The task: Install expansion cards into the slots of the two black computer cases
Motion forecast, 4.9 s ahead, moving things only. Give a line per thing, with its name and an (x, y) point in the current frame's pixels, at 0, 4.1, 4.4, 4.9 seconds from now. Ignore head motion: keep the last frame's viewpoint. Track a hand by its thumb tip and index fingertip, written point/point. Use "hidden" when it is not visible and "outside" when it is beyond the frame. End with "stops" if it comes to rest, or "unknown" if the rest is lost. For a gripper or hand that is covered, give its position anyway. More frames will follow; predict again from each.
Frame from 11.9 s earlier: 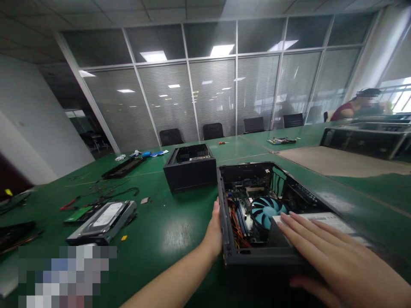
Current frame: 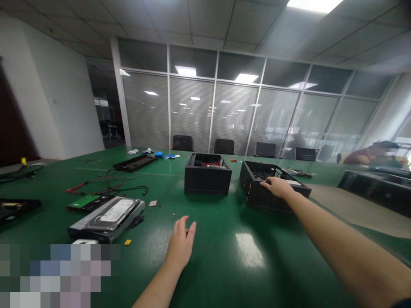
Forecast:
black computer case with teal fan: (273, 187) (307, 274) stops
left hand: (193, 223)/(189, 217) (233, 270)/(227, 234) stops
right hand: (261, 183)/(267, 183) (268, 211)/(262, 208) stops

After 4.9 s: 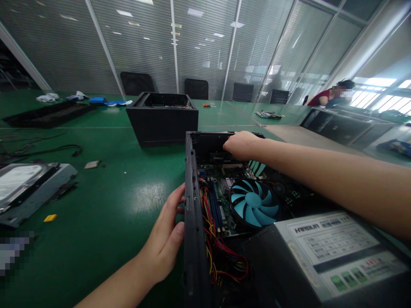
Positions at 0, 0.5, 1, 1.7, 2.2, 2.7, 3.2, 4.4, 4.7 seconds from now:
black computer case with teal fan: (270, 227) (268, 225) (283, 234) (270, 220) (241, 140) (244, 123) stops
black computer case with dark fan: (164, 120) (164, 120) (164, 120) (164, 120) (164, 120) (164, 120) (163, 122) (205, 194) (232, 240)
left hand: (187, 223)/(181, 187) (186, 222)/(182, 188) (179, 220)/(182, 188) (165, 209)/(163, 182) (185, 223)/(186, 196) (190, 215)/(191, 195) (192, 217)/(193, 199) unknown
right hand: (234, 153)/(230, 152) (233, 155)/(228, 152) (232, 164)/(225, 154) (258, 292)/(254, 258) (234, 148)/(234, 133) (196, 121)/(199, 108) (171, 127)/(176, 113) unknown

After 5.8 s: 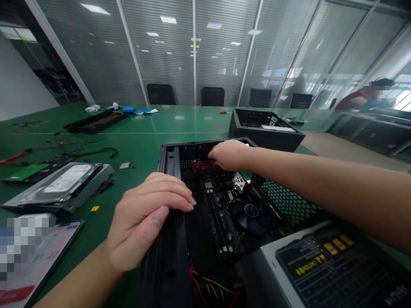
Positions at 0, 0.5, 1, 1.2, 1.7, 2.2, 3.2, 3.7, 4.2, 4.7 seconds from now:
black computer case with dark fan: (244, 227) (243, 232) (245, 232) (245, 232) (246, 233) (246, 234) (246, 237) (243, 238) (188, 167) (180, 133)
red expansion card: (209, 166) (203, 160) (206, 160) (206, 162) (214, 174) (216, 174) (189, 121) stops
left hand: (171, 214)/(193, 216) (171, 214)/(194, 216) (171, 214)/(194, 217) (172, 213)/(196, 215) (171, 212)/(195, 215) (171, 212)/(194, 216) (165, 215)/(190, 218) (182, 217)/(188, 220) (86, 192)/(119, 134) (201, 214)/(217, 207)
right hand: (217, 164)/(217, 162) (210, 158)/(203, 154) (214, 161)/(211, 159) (215, 164)/(211, 161) (225, 172)/(221, 170) (228, 173)/(225, 170) (229, 203)/(211, 182) (313, 305)/(264, 284) (196, 187)/(185, 151) (191, 141)/(190, 123)

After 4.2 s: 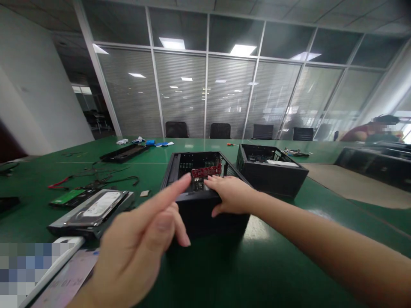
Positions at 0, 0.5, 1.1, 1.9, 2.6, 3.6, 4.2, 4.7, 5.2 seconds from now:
black computer case with teal fan: (271, 170) (271, 170) (269, 169) (273, 188) hidden (305, 255) stops
black computer case with dark fan: (205, 197) (197, 165) stops
dark expansion card: hidden hidden hidden hidden (259, 195) (250, 192) (252, 190) (245, 183) (245, 188)
left hand: (167, 214)/(187, 182) (216, 246)/(231, 239) (205, 226)/(214, 215) (213, 221)/(213, 214) (207, 213)/(209, 210) (222, 240)/(226, 237) (223, 247)/(227, 244) unknown
right hand: (213, 216)/(203, 182) (206, 172)/(206, 157) (250, 167)/(257, 163) (267, 191)/(268, 190) unknown

